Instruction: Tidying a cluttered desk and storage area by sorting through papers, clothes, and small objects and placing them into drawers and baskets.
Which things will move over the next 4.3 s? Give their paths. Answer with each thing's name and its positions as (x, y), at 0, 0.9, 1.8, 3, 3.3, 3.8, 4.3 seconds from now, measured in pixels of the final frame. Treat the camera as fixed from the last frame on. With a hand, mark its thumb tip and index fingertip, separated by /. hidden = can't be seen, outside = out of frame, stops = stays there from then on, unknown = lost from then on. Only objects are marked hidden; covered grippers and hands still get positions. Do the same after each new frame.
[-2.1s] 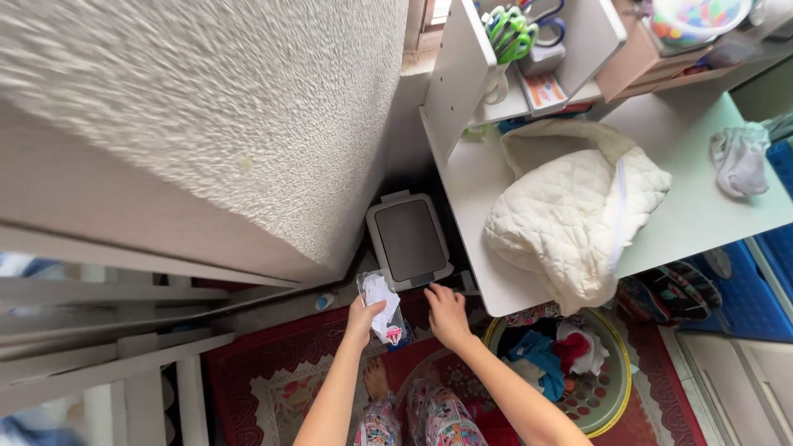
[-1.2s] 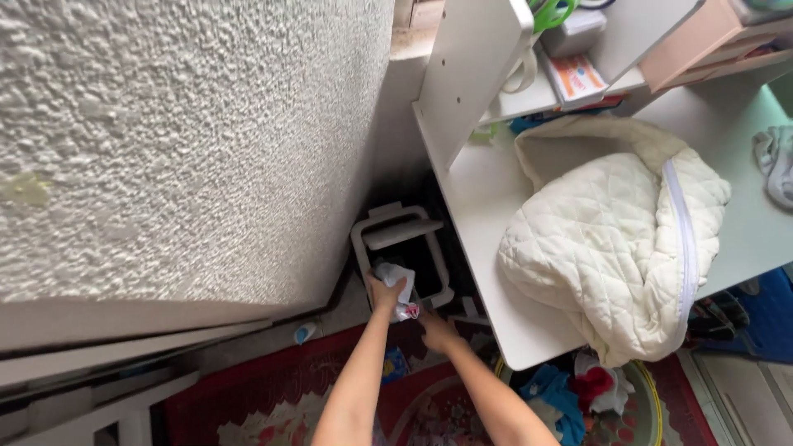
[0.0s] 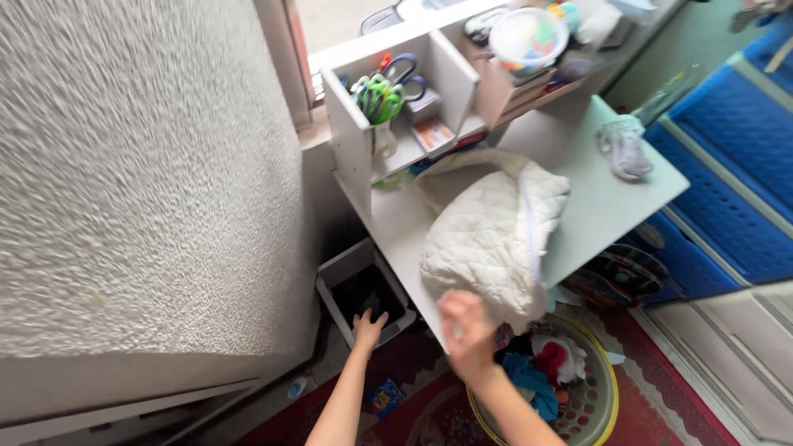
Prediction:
cream quilted bag: (493, 235) (721, 321) (769, 337) (694, 304) (706, 307) (775, 352) (642, 348)
black bag with colorful stripes: (617, 275) (617, 275) (617, 275) (638, 268) (659, 280) (763, 253) (626, 293)
beige tote bag with black handles: hidden hidden hidden outside outside (717, 255) (666, 264)
left hand: (385, 311)/(368, 308) outside outside (751, 296)/(729, 289) (765, 286)/(740, 284) outside (660, 292)/(645, 300)
right hand: (448, 313)/(441, 303) outside outside (674, 284)/(684, 252) (705, 275)/(699, 258) outside (693, 274)/(687, 267)

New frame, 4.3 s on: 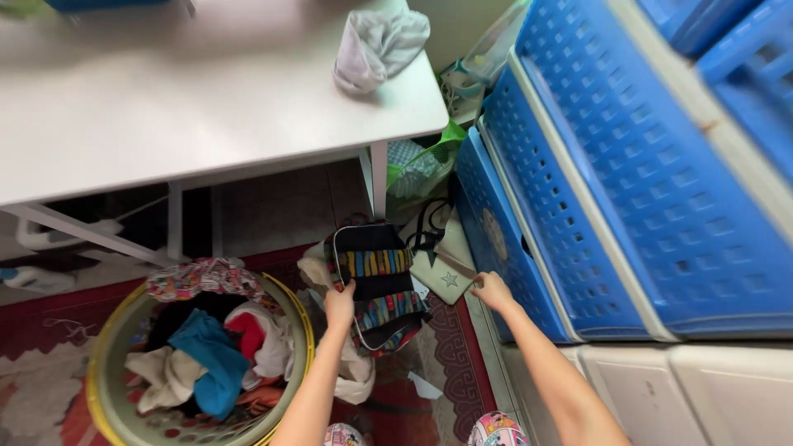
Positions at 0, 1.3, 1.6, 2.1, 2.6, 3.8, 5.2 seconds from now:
cream quilted bag: (349, 362) (343, 339) (358, 337) (372, 282) hidden outside outside
black bag with colorful stripes: (378, 287) (376, 291) (391, 273) (455, 213) hidden outside outside
beige tote bag with black handles: (446, 266) (452, 266) (447, 259) (572, 325) hidden outside outside
left hand: (356, 282)/(348, 291) (359, 284)/(348, 289) (374, 269)/(374, 278) (508, 296)/(481, 319) unknown
right hand: (471, 290)/(474, 281) (476, 257)/(476, 245) (465, 295)/(454, 283) (535, 299)/(510, 237) unknown

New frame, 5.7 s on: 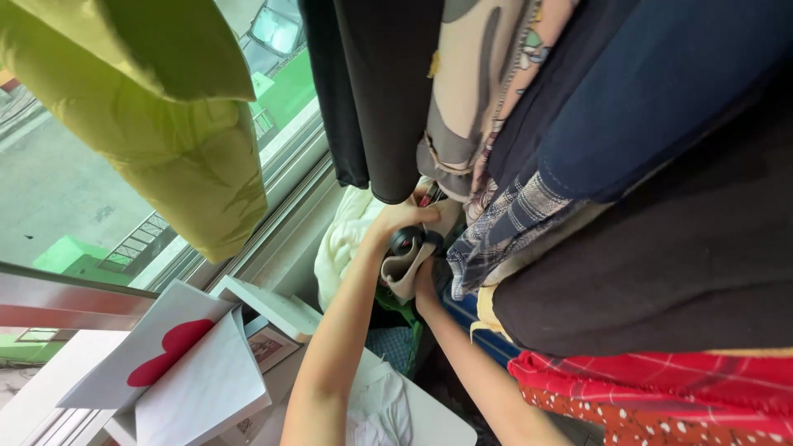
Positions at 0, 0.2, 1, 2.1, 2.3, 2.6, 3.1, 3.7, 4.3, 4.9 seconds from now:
cream quilted bag: (346, 248) (359, 233) (346, 252) hidden hidden hidden hidden hidden hidden hidden
beige tote bag with black handles: (413, 254) (425, 239) (410, 250) (388, 287) stops
Valentine's Day cards: (180, 365) (180, 365) (180, 365) (180, 365) (180, 365) (156, 339) (139, 363) outside outside outside
left hand: (444, 214)/(439, 208) (447, 194)/(444, 182) (399, 208)/(384, 188) outside outside outside outside outside outside outside
right hand: (431, 233)/(424, 240) (439, 232)/(438, 241) (442, 225)/(446, 234) outside outside (174, 402)/(177, 383) (130, 424)/(145, 409) outside outside outside

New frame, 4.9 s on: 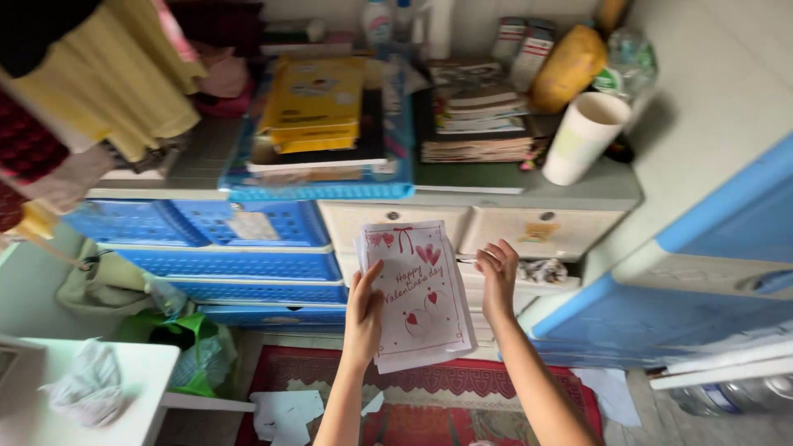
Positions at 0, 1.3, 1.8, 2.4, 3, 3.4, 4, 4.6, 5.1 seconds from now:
Valentine's Day cards: (415, 295) (594, 269) (580, 263) (588, 252) hidden hidden hidden hidden hidden
small white teddy bear drawer: (540, 232) (597, 349) (586, 339) (560, 323) (538, 249) (531, 225) stops
wide white drawer: (477, 275) (477, 275) (477, 275) (477, 275) (477, 275) (477, 275) (477, 275) (432, 293) (439, 292)
left hand: (376, 293)/(383, 264) (570, 276)/(568, 233) (551, 267)/(560, 240) (590, 332)/(581, 295) (567, 245)/(569, 201) (540, 244)/(534, 210) (446, 297)/(435, 295) (462, 301)/(442, 303) (461, 275)/(444, 293)
right hand: (481, 254)/(498, 242) (683, 304)/(683, 317) (577, 289)/(575, 235) (604, 321)/(588, 276) (593, 249)/(636, 205) (582, 231)/(620, 197) (537, 295)/(535, 283) (499, 257)/(496, 260) (550, 312)/(572, 293)

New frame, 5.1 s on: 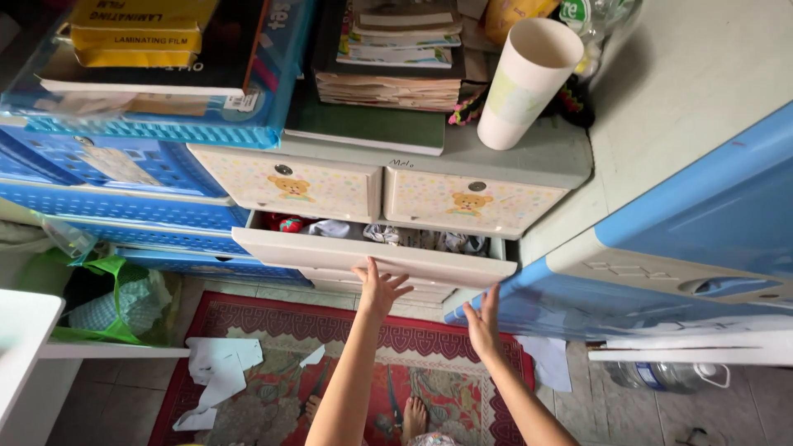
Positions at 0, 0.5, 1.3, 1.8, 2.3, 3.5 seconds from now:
wide white drawer: (372, 260) (381, 238) stops
wide white drawer with broken handle: (374, 282) (374, 282) (374, 282) (361, 267) (344, 289) (210, 317)
left hand: (367, 253)/(354, 268) (368, 242)/(357, 245) (321, 309)/(310, 290) (330, 280)/(329, 260) (316, 280)/(296, 264) outside
right hand: (465, 303)/(496, 282) (459, 264)/(494, 242) (374, 291)/(391, 279) (374, 275)/(380, 271) (375, 281)/(396, 282) (70, 380)/(68, 372)

